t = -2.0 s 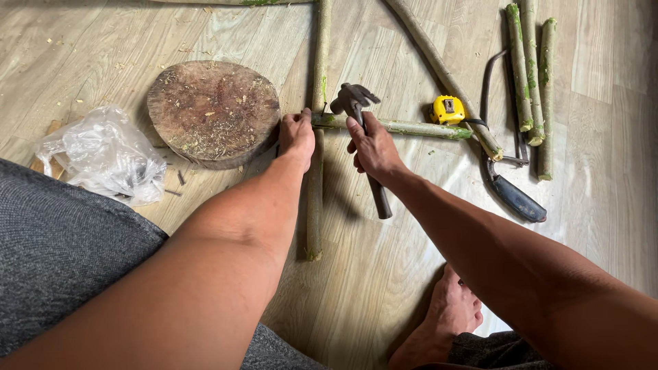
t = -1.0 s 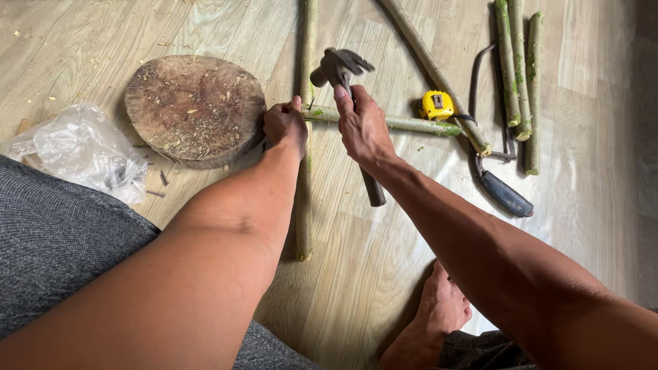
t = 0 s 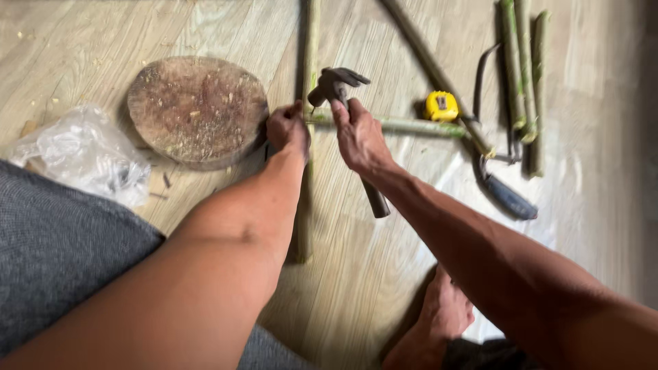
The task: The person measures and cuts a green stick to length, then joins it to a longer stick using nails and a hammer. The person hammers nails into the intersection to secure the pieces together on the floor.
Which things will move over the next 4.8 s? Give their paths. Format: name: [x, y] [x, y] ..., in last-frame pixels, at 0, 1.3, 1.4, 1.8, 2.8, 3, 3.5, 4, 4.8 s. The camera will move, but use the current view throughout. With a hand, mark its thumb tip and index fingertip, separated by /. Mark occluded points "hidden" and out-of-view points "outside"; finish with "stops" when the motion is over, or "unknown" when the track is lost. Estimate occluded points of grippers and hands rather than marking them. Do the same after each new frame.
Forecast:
claw hammer: [357, 142] [373, 101] [360, 145] [381, 92] [385, 73] [364, 149] [355, 160] [361, 135] [361, 135]
short green stick with split end: [388, 125] [405, 130] [390, 120] [357, 123] [360, 119] [391, 119] [383, 131] [392, 126] [393, 121]
left hand: [296, 103]/[295, 110] [299, 107]/[298, 116] [298, 107]/[296, 113] [301, 103]/[297, 114] [300, 103]/[298, 114] [300, 101]/[297, 112] [296, 104]/[300, 114] [303, 104]/[304, 118] [300, 105]/[306, 120]
right hand: [333, 108]/[341, 129] [357, 82]/[350, 96] [337, 104]/[341, 125] [371, 76]/[363, 85] [385, 44]/[372, 64] [338, 108]/[345, 133] [338, 116]/[336, 124] [349, 98]/[351, 123] [352, 93]/[346, 119]

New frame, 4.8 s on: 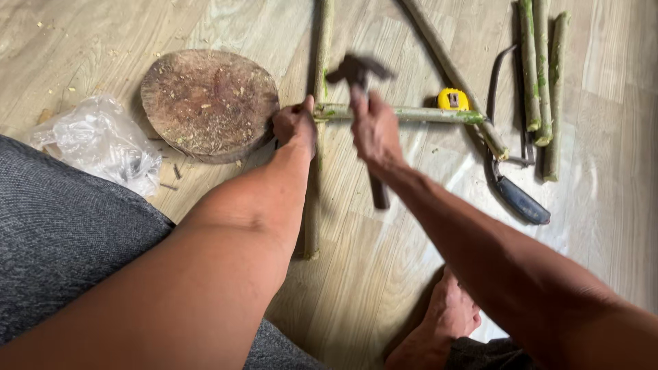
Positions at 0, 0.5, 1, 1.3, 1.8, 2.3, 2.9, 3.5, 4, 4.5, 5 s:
claw hammer: [368, 128] [365, 133] [367, 123] [366, 146] [362, 134] [369, 143] [388, 144] [397, 167] [406, 177] stops
short green stick with split end: [401, 114] [399, 117] [402, 122] [396, 117] [395, 121] [399, 125] [401, 117] [387, 115] [384, 117] [381, 116] [379, 116]
left hand: [307, 98]/[314, 114] [307, 99]/[310, 110] [310, 99]/[311, 111] [302, 98]/[305, 114] [305, 98]/[311, 113] [308, 95]/[310, 104] [303, 96]/[306, 109] [329, 127]/[297, 114] [319, 134]/[289, 107] [317, 135]/[288, 107] [317, 121]/[278, 102]
right hand: [359, 85]/[353, 112] [349, 89]/[349, 114] [352, 89]/[353, 111] [341, 115]/[348, 123] [335, 102]/[341, 102] [346, 107]/[351, 130] [370, 114]/[375, 127] [386, 157]/[404, 139] [401, 130]/[410, 116] [401, 131]/[408, 113] [392, 123]/[406, 105]

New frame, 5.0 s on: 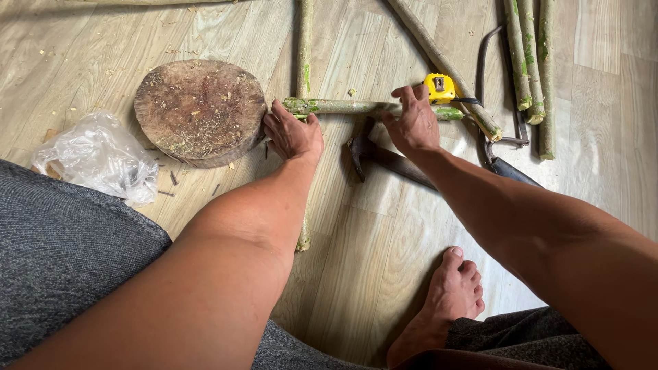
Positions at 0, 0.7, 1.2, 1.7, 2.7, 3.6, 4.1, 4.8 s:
claw hammer: [396, 163] [396, 163] [396, 163] [396, 163] [396, 163] [396, 163] [433, 166] [584, 179]
short green stick: [531, 47] [531, 47] [531, 47] [534, 47] [442, 38] [405, 69] [400, 103] [443, 84]
left hand: [313, 118]/[274, 102] [338, 110]/[333, 112] [369, 124]/[371, 97] [369, 128]/[370, 102] [375, 112]/[370, 104] [320, 123]/[293, 97] [302, 127]/[285, 122] [343, 97]/[340, 92]
right hand: [385, 114]/[398, 95] [423, 97]/[422, 95] [505, 95]/[516, 83] [534, 102]/[540, 105] [430, 109]/[435, 118] [427, 140]/[441, 149] [436, 180]/[458, 165] [438, 130]/[437, 137]

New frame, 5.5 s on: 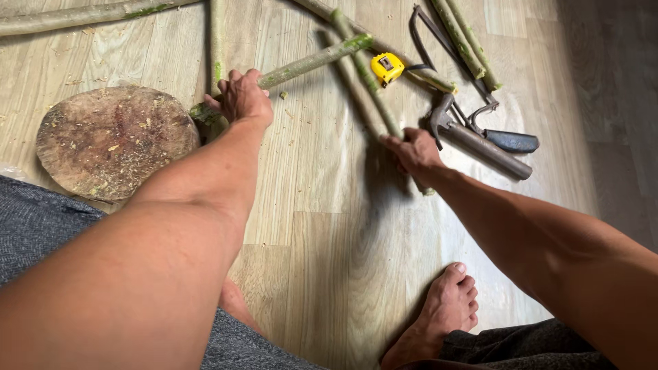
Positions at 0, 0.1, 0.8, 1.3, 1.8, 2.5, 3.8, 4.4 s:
short green stick with split end: [284, 74] [292, 78] [302, 93] [301, 88] [306, 86] [313, 103] [301, 80] [304, 78]
long green stick: [217, 84] [225, 83] [233, 88] [237, 104] [238, 101] [236, 101] [229, 79] [233, 80]
short green stick: [378, 101] [370, 112] [370, 141] [373, 150] [375, 150] [375, 150] [391, 147] [387, 153]
left hand: [258, 104]/[264, 83] [264, 102]/[270, 89] [256, 112]/[227, 87] [248, 151]/[231, 134] [258, 141]/[225, 126] [255, 145]/[219, 119] [243, 120]/[210, 100] [251, 132]/[216, 106]
right hand: [388, 140]/[396, 149] [384, 146]/[395, 158] [367, 124]/[390, 120] [366, 133]/[376, 131] [324, 94]/[324, 64] [312, 115]/[338, 108] [379, 122]/[392, 110] [375, 119]/[388, 101]

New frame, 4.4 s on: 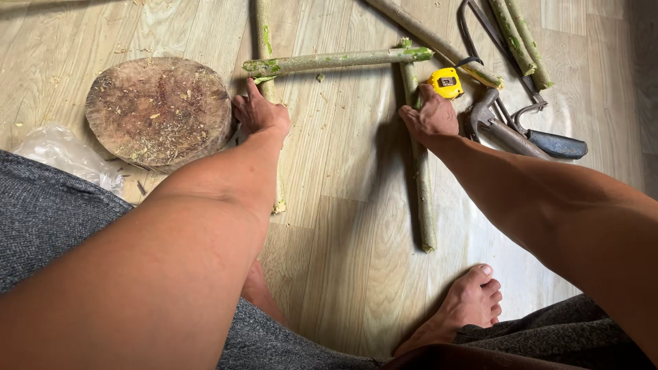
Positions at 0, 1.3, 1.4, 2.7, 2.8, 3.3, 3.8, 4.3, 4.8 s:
claw hammer: [506, 137] [506, 137] [506, 137] [444, 122] [437, 109] [457, 109] [467, 81] [364, 69] [377, 19]
short green stick with split end: [337, 61] [351, 78] [350, 83] [361, 75] [368, 70] [371, 72] [379, 132] [373, 137] [365, 150]
long green stick: [265, 57] [277, 71] [278, 76] [286, 82] [289, 82] [292, 71] [323, 79] [319, 98] [327, 89]
short green stick: [417, 145] [380, 152] stops
left hand: [278, 111]/[246, 82] [291, 111]/[269, 110] [293, 114]/[273, 112] [321, 101]/[323, 80] [325, 98]/[326, 80] [312, 93]/[330, 79] [328, 123]/[350, 115] [355, 113]/[353, 112] [357, 113]/[360, 116]
right hand: [406, 109]/[422, 91] [350, 90]/[359, 59] [346, 95]/[354, 80] [431, 94]/[442, 108] [427, 82]/[429, 100] [495, 69]/[473, 79] [439, 50]/[438, 60] [332, 74]/[349, 89] [373, 22]/[381, 32]

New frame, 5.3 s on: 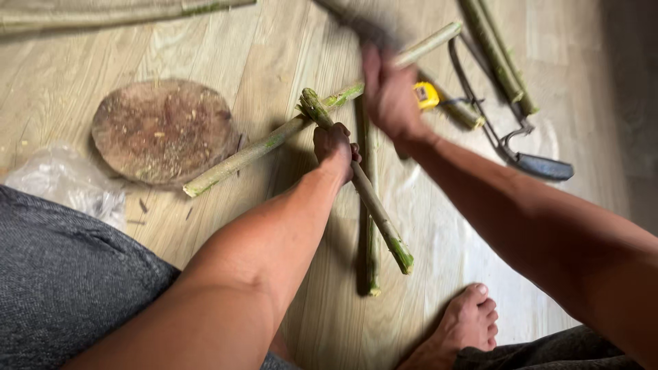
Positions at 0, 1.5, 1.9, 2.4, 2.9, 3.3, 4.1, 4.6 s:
claw hammer: [385, 82] [414, 57] [394, 120] [389, 133] [384, 129] [404, 91] [403, 82] [398, 93]
short green stick with split end: [357, 177] [356, 181] [359, 189] [363, 197] [368, 200] [353, 189] [351, 191] [356, 183]
long green stick: [329, 104] [344, 99] [349, 105] [341, 118] [338, 131] [347, 107] [346, 109] [338, 99]
left hand: [343, 130]/[339, 131] [349, 130]/[348, 132] [348, 124]/[353, 133] [348, 129]/[351, 134] [354, 133]/[355, 137] [352, 135]/[354, 140] [348, 135]/[350, 140] [350, 125]/[352, 131]
right hand: [369, 53]/[374, 54] [389, 29]/[410, 16] [366, 89]/[386, 79] [358, 105]/[367, 87] [392, 44]/[391, 40] [379, 59]/[387, 57] [392, 67]/[388, 75] [380, 62]/[380, 65]

